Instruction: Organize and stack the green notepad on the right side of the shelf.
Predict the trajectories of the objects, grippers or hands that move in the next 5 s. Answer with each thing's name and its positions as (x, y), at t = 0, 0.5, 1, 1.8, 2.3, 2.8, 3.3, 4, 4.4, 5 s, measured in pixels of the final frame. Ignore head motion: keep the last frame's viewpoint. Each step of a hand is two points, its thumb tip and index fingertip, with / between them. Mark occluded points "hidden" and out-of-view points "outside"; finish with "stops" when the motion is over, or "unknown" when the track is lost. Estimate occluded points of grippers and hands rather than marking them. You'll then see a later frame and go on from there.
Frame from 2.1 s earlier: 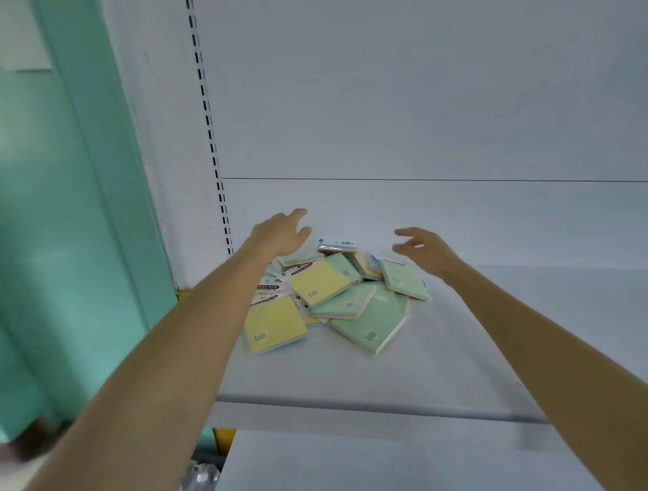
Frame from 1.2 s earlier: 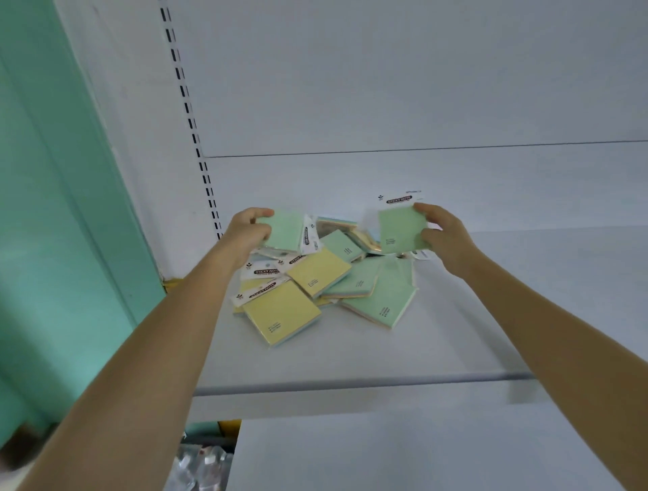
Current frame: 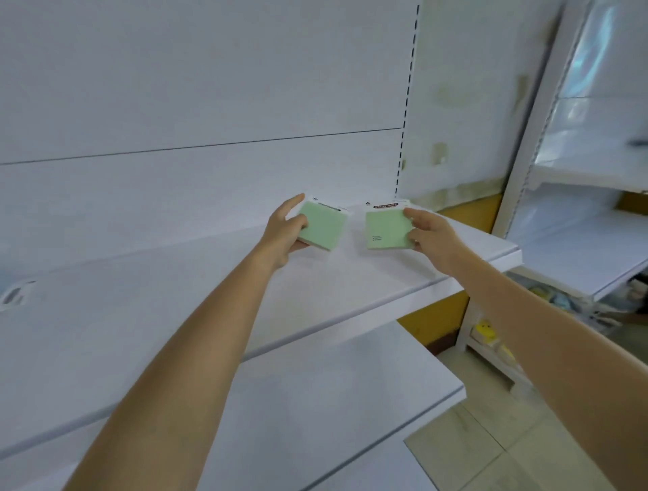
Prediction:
green notepad: (322, 224) (353, 197) (385, 198) (398, 204) (405, 205) stops
green notepad: (389, 226) (411, 203) (395, 210) (389, 215) (403, 216) stops
blue notepad: outside outside outside outside outside outside outside outside outside (5, 297)
left hand: (302, 223)/(306, 196) (340, 198)/(345, 186) (378, 196)/(373, 186) (411, 211)/(392, 201) (329, 212)/(308, 198) (7, 296)/outside outside outside outside outside
right hand: (411, 236)/(404, 214) (434, 204)/(424, 192) (418, 203)/(408, 205) (409, 200)/(398, 189) (360, 215)/(344, 206) (119, 310)/(93, 290) outside outside outside (24, 294)/(16, 269)

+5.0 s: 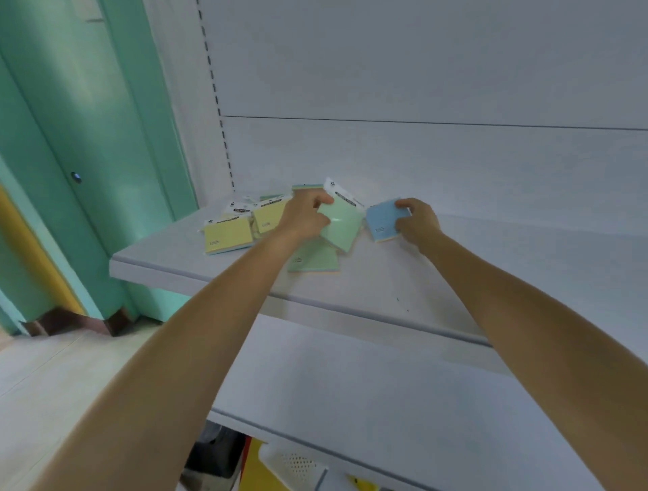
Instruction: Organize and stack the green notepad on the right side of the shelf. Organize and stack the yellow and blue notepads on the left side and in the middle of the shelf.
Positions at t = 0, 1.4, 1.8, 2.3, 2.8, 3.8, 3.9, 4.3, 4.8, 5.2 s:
green notepad: (341, 220) outside outside outside outside stops
blue notepad: (386, 220) outside outside stops
left hand: (323, 220)/(330, 200) outside outside outside outside outside outside (515, 250)/(493, 226) (276, 238)/(270, 224) (235, 230)/(219, 219)
right hand: (402, 222)/(398, 202) outside outside outside outside outside outside (586, 305)/(556, 268) (377, 234)/(369, 221) (344, 203)/(353, 195)

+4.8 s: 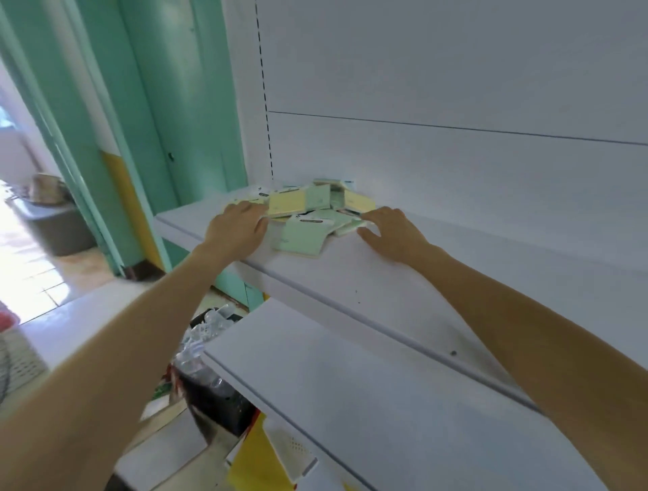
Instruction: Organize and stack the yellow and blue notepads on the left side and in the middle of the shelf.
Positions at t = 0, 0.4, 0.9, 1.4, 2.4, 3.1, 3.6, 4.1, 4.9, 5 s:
yellow notepad: (241, 206) (247, 213) (250, 189) (423, 228) (600, 268) outside (633, 292) outside stops
yellow notepad: (358, 201) (354, 201) (364, 201) (565, 270) outside outside stops
left hand: (263, 217)/(266, 205) (246, 209)/(238, 199) (244, 187)/(246, 166) (400, 219)/(416, 201) (610, 262)/(617, 240) outside outside (537, 225)/(535, 198) (279, 202)/(271, 197) (283, 203)/(273, 201)
right hand: (360, 229)/(361, 217) (351, 199)/(366, 194) (376, 201)/(375, 187) (584, 286)/(595, 260) outside outside outside (579, 286)/(602, 237) (293, 234)/(321, 219) (297, 233)/(322, 219)

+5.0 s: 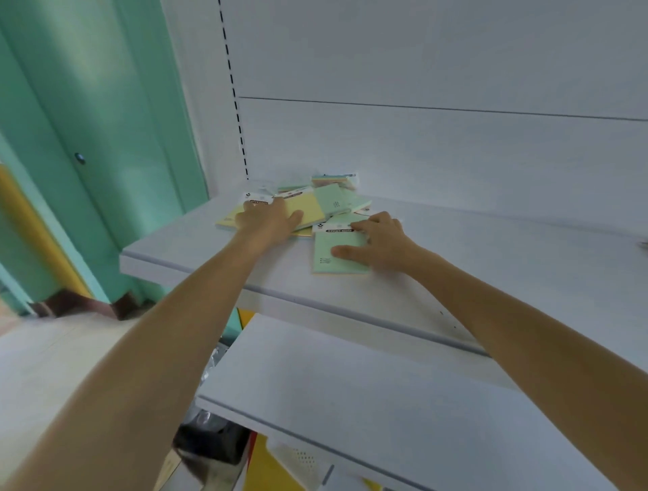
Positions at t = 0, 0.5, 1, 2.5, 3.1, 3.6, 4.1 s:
yellow notepad: (303, 208) (300, 207) (408, 191) outside outside stops
green notepad: (339, 249) (379, 239) (491, 254) outside outside outside outside
left hand: (298, 212)/(278, 209) (299, 214)/(284, 187) (390, 196)/(396, 162) outside outside outside outside
right hand: (333, 248)/(349, 226) (379, 237)/(382, 218) (530, 263)/(505, 231) outside outside outside outside

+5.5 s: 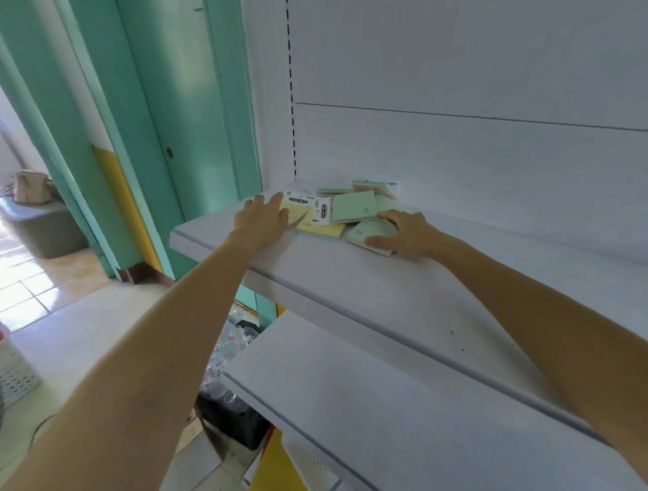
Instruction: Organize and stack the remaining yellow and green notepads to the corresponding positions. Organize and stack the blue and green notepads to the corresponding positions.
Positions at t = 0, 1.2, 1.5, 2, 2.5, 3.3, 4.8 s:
yellow notepad: (292, 212) (302, 201) (433, 219) outside outside outside outside
green notepad: (371, 234) (463, 244) (585, 269) outside outside outside outside
left hand: (283, 209)/(276, 194) (284, 211)/(292, 189) (412, 227)/(424, 203) outside outside outside outside
right hand: (365, 239)/(378, 214) (453, 263)/(453, 225) (621, 312)/(623, 258) outside outside outside outside

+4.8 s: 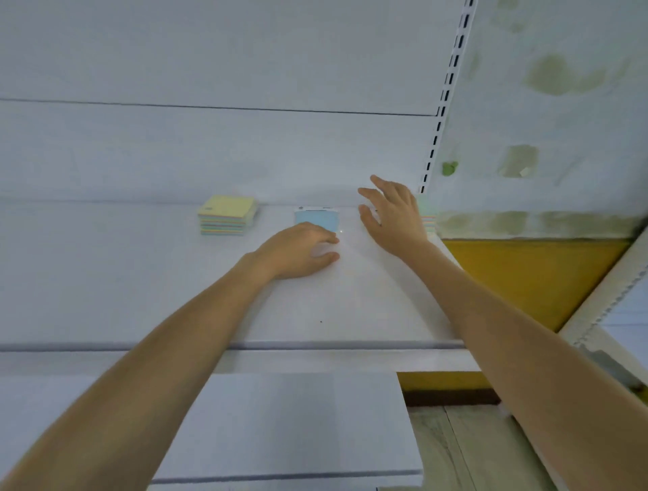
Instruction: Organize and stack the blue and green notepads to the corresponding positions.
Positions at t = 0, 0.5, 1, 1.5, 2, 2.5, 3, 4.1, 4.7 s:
blue notepad: outside outside outside outside outside outside outside (213, 203) (319, 197)
green notepad: outside outside outside outside outside outside outside (259, 264) (396, 220)
left hand: (336, 252)/(337, 236) (40, 262)/(63, 242) outside outside outside outside outside (164, 213)/(178, 181) (300, 201)/(299, 182)
right hand: (364, 206)/(363, 191) (102, 226)/(106, 203) outside outside outside outside outside (272, 281)/(273, 244) (413, 236)/(412, 200)

